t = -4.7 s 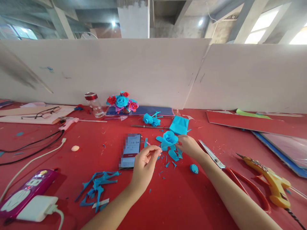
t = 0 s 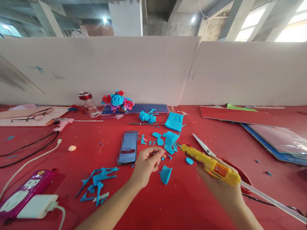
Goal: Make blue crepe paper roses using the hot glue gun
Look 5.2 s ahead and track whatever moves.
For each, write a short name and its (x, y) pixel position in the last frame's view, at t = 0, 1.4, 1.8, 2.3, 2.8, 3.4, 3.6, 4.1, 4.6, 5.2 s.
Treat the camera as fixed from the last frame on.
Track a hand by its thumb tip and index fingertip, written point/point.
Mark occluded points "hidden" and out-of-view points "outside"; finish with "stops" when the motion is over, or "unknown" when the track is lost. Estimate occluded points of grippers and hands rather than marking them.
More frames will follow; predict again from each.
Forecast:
blue crepe paper rose on wire stem: (171, 139) (169, 137) (169, 138) (169, 138) (172, 138) (175, 140) (175, 140) (176, 140) (177, 141) (179, 143)
large blue crepe paper petal: (166, 174) (166, 174) (166, 174) (175, 161) (171, 148) (171, 146) (171, 145) (172, 145) (173, 145) (176, 147)
left hand: (164, 151)/(164, 155) (163, 149)/(163, 152) (162, 150)/(163, 154) (160, 149)/(162, 152) (160, 151)/(163, 153) (161, 152)/(164, 153) (162, 152)/(164, 153) (161, 153)/(165, 154) (160, 155)/(164, 155) (158, 158)/(166, 156)

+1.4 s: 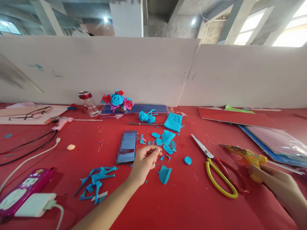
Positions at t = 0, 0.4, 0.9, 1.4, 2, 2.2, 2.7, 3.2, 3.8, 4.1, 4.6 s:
blue crepe paper rose on wire stem: (168, 137) (168, 138) (168, 138) (171, 138) (174, 140) (174, 140) (174, 140) (176, 141) (178, 143) (180, 146) (182, 148)
large blue crepe paper petal: (165, 174) (165, 174) (173, 160) (170, 148) (170, 146) (170, 145) (171, 145) (172, 145) (174, 146) (177, 148) (180, 150)
left hand: (162, 148)/(162, 152) (161, 149)/(161, 154) (159, 149)/(161, 152) (159, 151)/(162, 153) (160, 151)/(163, 153) (160, 151)/(163, 153) (160, 152)/(163, 154) (158, 155)/(163, 155) (157, 158)/(164, 155) (158, 159)/(166, 156) (159, 160)/(167, 158)
right hand: (250, 163)/(252, 170) (202, 173)/(188, 167) (175, 163)/(176, 166) (173, 149)/(172, 149) (176, 144)/(178, 149) (176, 142)/(180, 150) (176, 144)/(180, 158) (174, 149)/(173, 157) (172, 150)/(171, 154) (172, 153)/(171, 151) (173, 153)/(174, 154)

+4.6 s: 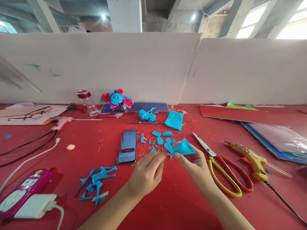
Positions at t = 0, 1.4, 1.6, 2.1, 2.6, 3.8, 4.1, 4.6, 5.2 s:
blue crepe paper rose on wire stem: (184, 147) (171, 147) (181, 161) (187, 162) stops
left hand: (160, 160)/(168, 157) (161, 151)/(162, 151) (167, 155)/(169, 158) (164, 157)/(169, 157) stops
right hand: (175, 153)/(175, 153) (192, 153)/(189, 151) (194, 159)/(190, 156) (202, 168)/(190, 162) (197, 166)/(187, 166) (195, 166)/(188, 170) (195, 164)/(188, 173) (194, 166)/(191, 175) (193, 164)/(189, 170)

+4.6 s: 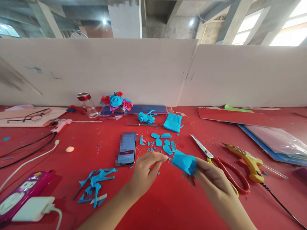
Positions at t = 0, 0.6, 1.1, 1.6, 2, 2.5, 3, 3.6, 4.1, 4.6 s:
blue crepe paper rose on wire stem: (184, 163) (184, 162) (174, 145) (174, 150) (187, 140) (190, 132) (185, 132) (186, 132) (184, 131) (188, 129)
left hand: (162, 160)/(168, 160) (161, 159)/(168, 160) (162, 154)/(164, 154) (170, 158)/(172, 161) (153, 147)/(156, 147) (117, 143)/(126, 138) (117, 142)/(126, 137) (120, 144)/(129, 140) stops
right hand: (191, 168)/(188, 176) (190, 166)/(187, 171) (182, 162)/(174, 157) (168, 164)/(165, 173) (173, 158)/(172, 161) (178, 153)/(174, 155) (176, 154)/(176, 157) (177, 154)/(182, 160) (178, 154)/(182, 160) (183, 151)/(180, 159)

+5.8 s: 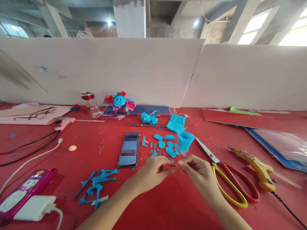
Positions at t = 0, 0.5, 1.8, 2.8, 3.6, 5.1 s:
blue crepe paper rose on wire stem: (185, 141) (184, 142) (169, 163) (166, 161) (161, 165) (165, 144)
left hand: (175, 170)/(178, 169) (178, 174)/(179, 178) (158, 157)/(168, 150) (159, 157)/(166, 157) (171, 172)/(172, 159) (178, 162)/(177, 164)
right hand: (178, 161)/(180, 168) (175, 166)/(178, 172) (185, 163)/(185, 168) (188, 161)/(184, 165) (185, 163)/(181, 169) (174, 163)/(180, 175)

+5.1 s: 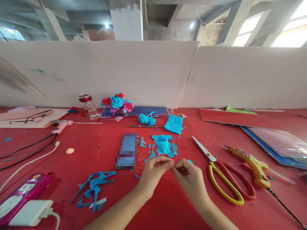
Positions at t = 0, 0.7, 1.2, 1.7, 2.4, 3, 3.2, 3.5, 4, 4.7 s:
blue crepe paper rose on wire stem: (163, 144) (161, 139) (168, 142) (171, 147) (174, 150) (174, 150) (174, 150) (177, 155) (177, 153) (176, 152)
yellow hot glue gun: (253, 164) (253, 163) (253, 153) (224, 173) (207, 171) (213, 168) (213, 166) (213, 160) (218, 169) (211, 171)
left hand: (175, 161)/(174, 164) (163, 154)/(161, 161) (164, 157)/(162, 164) (165, 161)/(163, 169) (163, 167)/(165, 173) (164, 168)/(164, 174) (167, 167)/(165, 174) (171, 166)/(167, 173) stops
right hand: (171, 163)/(177, 175) (249, 170)/(267, 181) (252, 166)/(250, 165) (209, 176)/(211, 181) (198, 177)/(205, 182) (200, 175)/(208, 180) unknown

